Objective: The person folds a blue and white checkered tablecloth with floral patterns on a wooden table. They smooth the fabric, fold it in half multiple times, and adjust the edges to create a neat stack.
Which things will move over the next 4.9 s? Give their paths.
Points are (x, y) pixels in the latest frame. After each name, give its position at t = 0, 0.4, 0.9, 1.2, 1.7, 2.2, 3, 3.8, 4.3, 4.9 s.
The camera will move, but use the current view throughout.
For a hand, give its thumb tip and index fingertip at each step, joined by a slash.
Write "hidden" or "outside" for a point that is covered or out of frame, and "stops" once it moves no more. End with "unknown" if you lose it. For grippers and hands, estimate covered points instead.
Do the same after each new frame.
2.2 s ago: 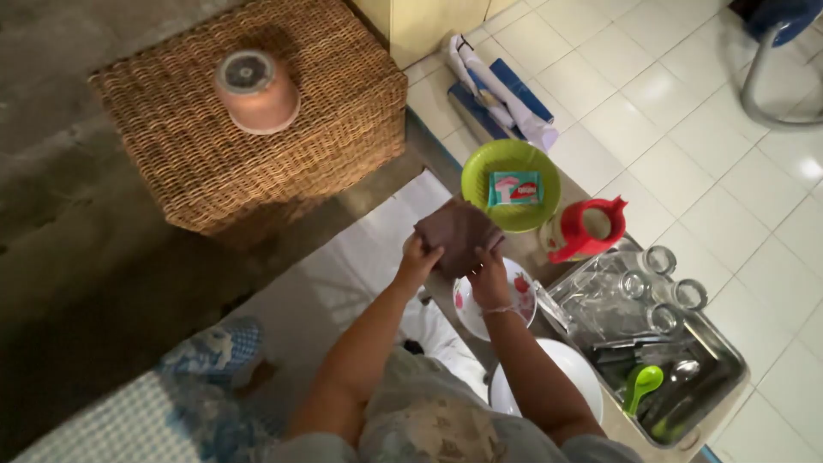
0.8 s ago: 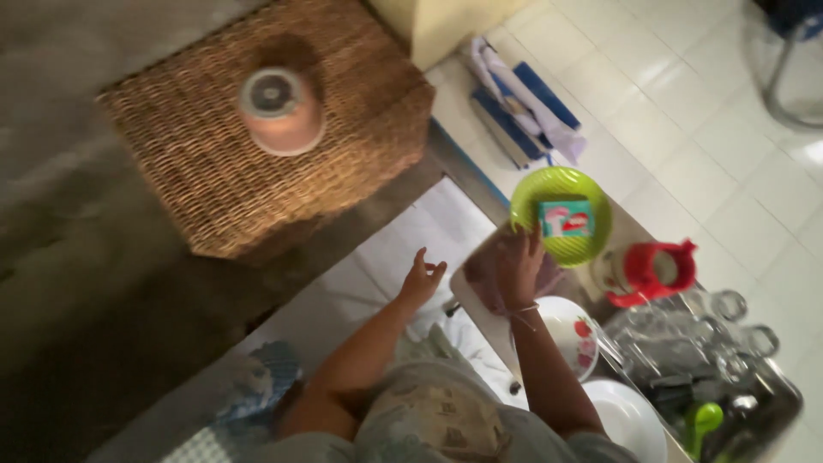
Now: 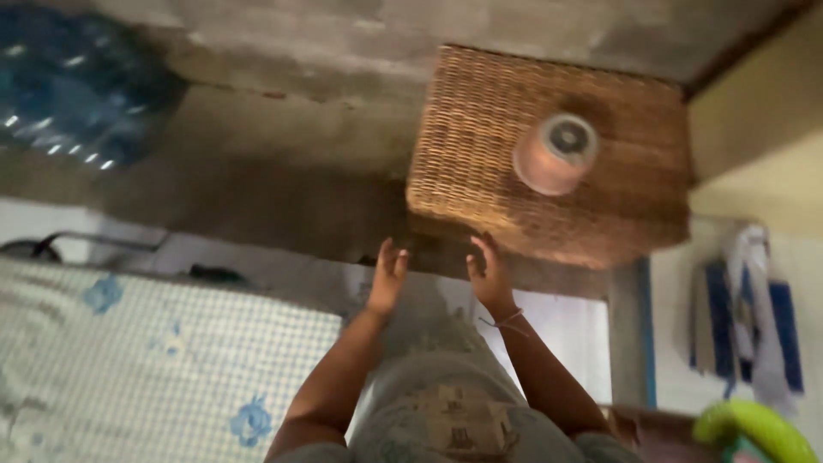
blue checkered floral tablecloth: (141, 367) (141, 367) (141, 367) (141, 367) (141, 367) (141, 367) (141, 367) (141, 367) (141, 367) outside
left hand: (404, 250)/(389, 238) (312, 261)/(291, 258) (278, 315)/(255, 328) (276, 332)/(245, 351) (293, 327)/(261, 342) (270, 323)/(241, 344) (279, 287)/(254, 318) (284, 287)/(269, 306) (267, 296)/(263, 302) (269, 302)/(271, 301)
right hand: (468, 257)/(472, 236) (395, 232)/(386, 219) (363, 233)/(349, 230) (314, 251)/(299, 252) (262, 297)/(249, 303) (241, 298)/(222, 318) (222, 276)/(205, 298) (208, 283)/(204, 290) (204, 284)/(203, 289) (201, 276)/(185, 291)

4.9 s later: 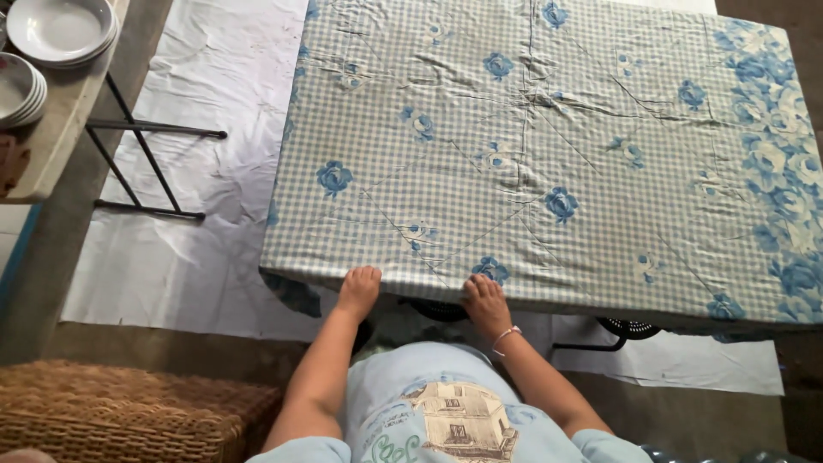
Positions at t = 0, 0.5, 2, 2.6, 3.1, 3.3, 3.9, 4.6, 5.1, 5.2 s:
blue checkered floral tablecloth: (540, 154) (529, 154) (511, 147) (512, 149) (519, 163) (519, 165) (514, 167) (486, 158) (471, 159) (469, 154)
left hand: (378, 274)/(377, 276) (376, 239)/(376, 234) (377, 222)/(375, 213) (369, 280)/(370, 245) (372, 272)/(370, 270) (356, 279)/(353, 267) (322, 214)/(323, 206) (316, 193)/(312, 196) (307, 238)/(291, 191) (304, 236)/(292, 201)
right hand: (460, 299)/(465, 280) (469, 265)/(467, 255) (424, 265)/(425, 261) (433, 223)/(439, 215) (433, 222)/(433, 213) (436, 221)/(432, 214) (371, 257)/(370, 233) (357, 235)/(343, 213) (341, 198)/(342, 190) (339, 194)/(342, 189)

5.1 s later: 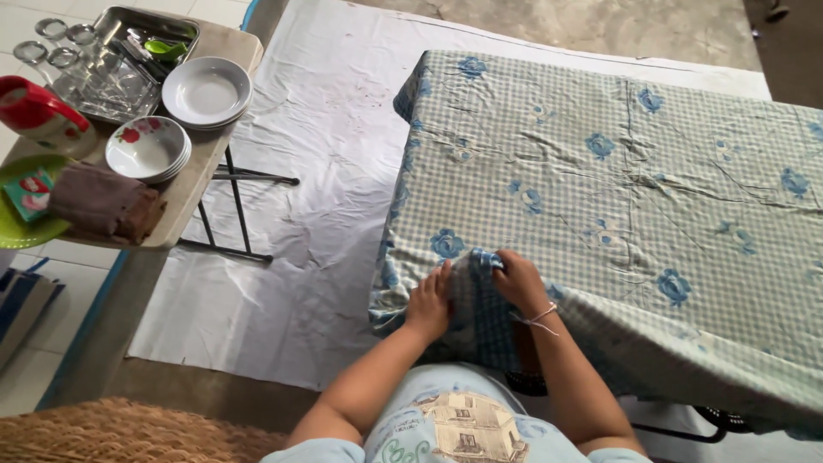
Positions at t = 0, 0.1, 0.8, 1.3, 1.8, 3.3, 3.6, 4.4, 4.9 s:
blue checkered floral tablecloth: (617, 238) (616, 234) (634, 239) (647, 243) (652, 240) (595, 172) (594, 179) (577, 166) (568, 149)
left hand: (450, 303)/(447, 259) (449, 301)/(452, 270) (440, 336)/(436, 331) (440, 358)/(439, 336) (377, 351)/(375, 338) (399, 143)/(402, 133) (389, 169)/(386, 157) (433, 200)/(421, 180) (436, 208)/(423, 184)
right hand: (492, 268)/(491, 260) (491, 265)/(492, 259) (493, 271)/(488, 261) (497, 269)/(491, 260) (495, 266)/(488, 255) (530, 166)/(530, 162) (525, 169)/(522, 157) (437, 188)/(440, 181) (421, 143)/(417, 159)

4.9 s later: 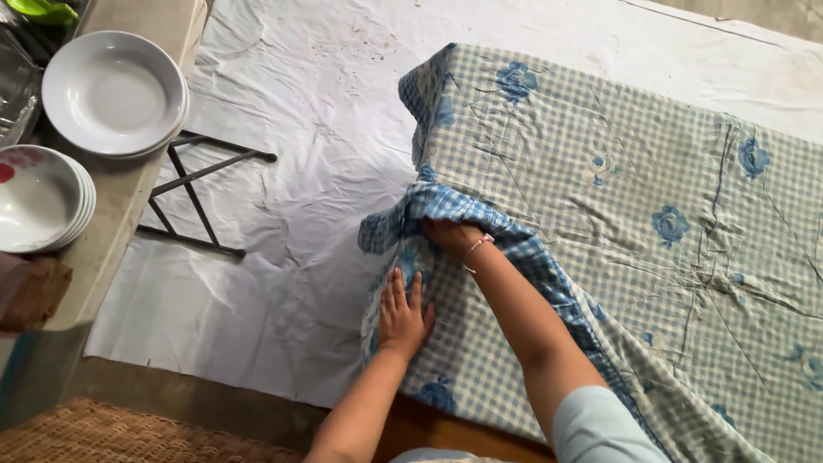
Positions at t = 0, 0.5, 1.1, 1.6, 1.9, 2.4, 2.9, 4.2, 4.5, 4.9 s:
blue checkered floral tablecloth: (630, 270) (625, 266) (625, 255) (636, 259) (636, 259) (636, 259) (705, 347) (730, 362) (729, 359) (752, 394)
left hand: (433, 303)/(417, 272) (434, 306)/(419, 275) (438, 306)/(420, 274) (438, 304)/(420, 272) (435, 303)/(421, 274) (466, 366)/(458, 332) (496, 391)/(480, 354) (574, 458)/(555, 419) outside outside
right hand: (420, 216)/(415, 221) (419, 179)/(434, 167) (440, 152)/(445, 160) (424, 208)/(424, 183) (441, 294)/(439, 267) (487, 365)/(486, 339) (557, 396)/(561, 373) outside outside outside

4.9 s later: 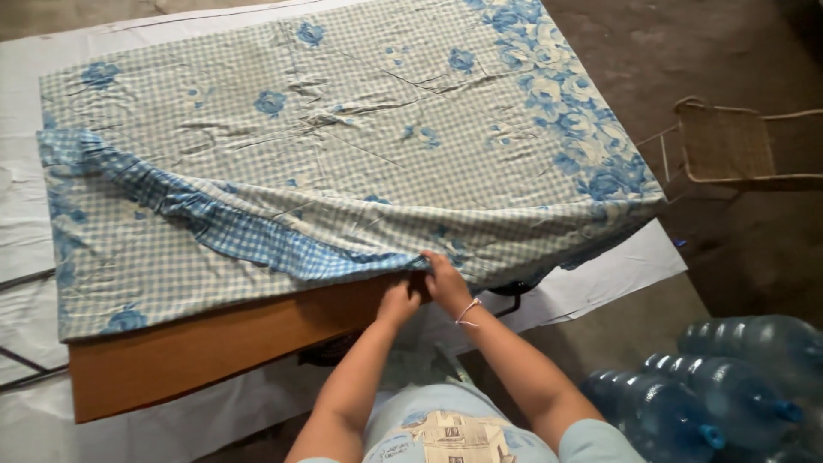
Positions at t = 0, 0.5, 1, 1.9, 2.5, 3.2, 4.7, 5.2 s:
blue checkered floral tablecloth: (341, 161) (325, 156) (287, 152) (373, 146) (393, 143) (412, 144) (435, 140) (464, 134)
left hand: (423, 288)/(412, 282) (433, 249)/(426, 270) (429, 226)/(419, 244) (486, 171)/(477, 190) (557, 192)/(539, 215) (558, 160)/(549, 167) (624, 211)/(606, 207) (694, 161)/(663, 173)
right hand: (429, 276)/(422, 249) (441, 274)/(443, 254) (468, 256)/(470, 244) (581, 217)/(581, 199) (577, 211)/(575, 192) (596, 206)/(592, 191) (604, 137)/(595, 140) (593, 127)/(582, 130)

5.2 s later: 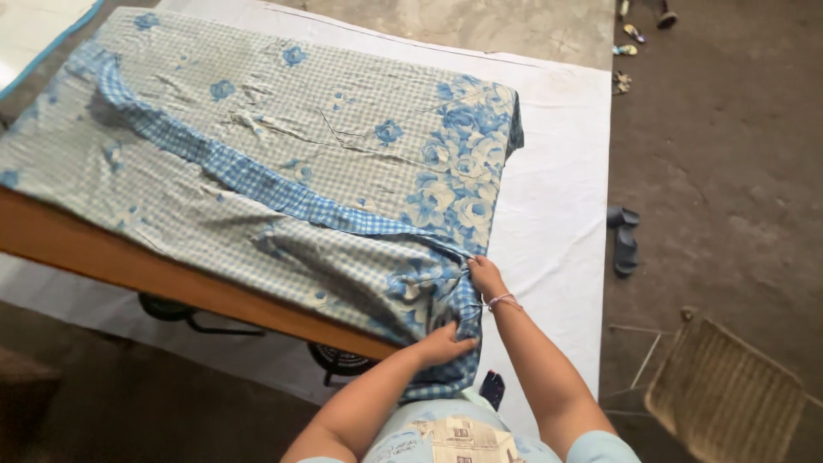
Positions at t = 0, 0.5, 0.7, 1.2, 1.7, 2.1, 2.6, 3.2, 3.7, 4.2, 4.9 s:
blue checkered floral tablecloth: (283, 180) (329, 186) (333, 186) (329, 185) (315, 177) (326, 158) (349, 147) (351, 148) (362, 160) (375, 169) (382, 170)
left hand: (479, 341)/(464, 336) (531, 329)/(506, 317) (532, 325)/(507, 315) (535, 304)/(509, 295) (515, 269)/(490, 258) (516, 246)/(505, 236) (522, 194)/(511, 195) (531, 184)/(506, 185) (527, 184)/(497, 195) (562, 200)/(536, 210) (466, 291)/(450, 315)
right hand: (468, 257)/(467, 255) (468, 242)/(465, 243) (468, 236)/(465, 237) (468, 214)/(468, 219) (461, 200)/(462, 204) (415, 192)/(420, 170) (410, 188)/(415, 182) (414, 134)/(420, 134) (438, 156)/(437, 133) (462, 184)/(466, 179) (477, 191)/(479, 182)

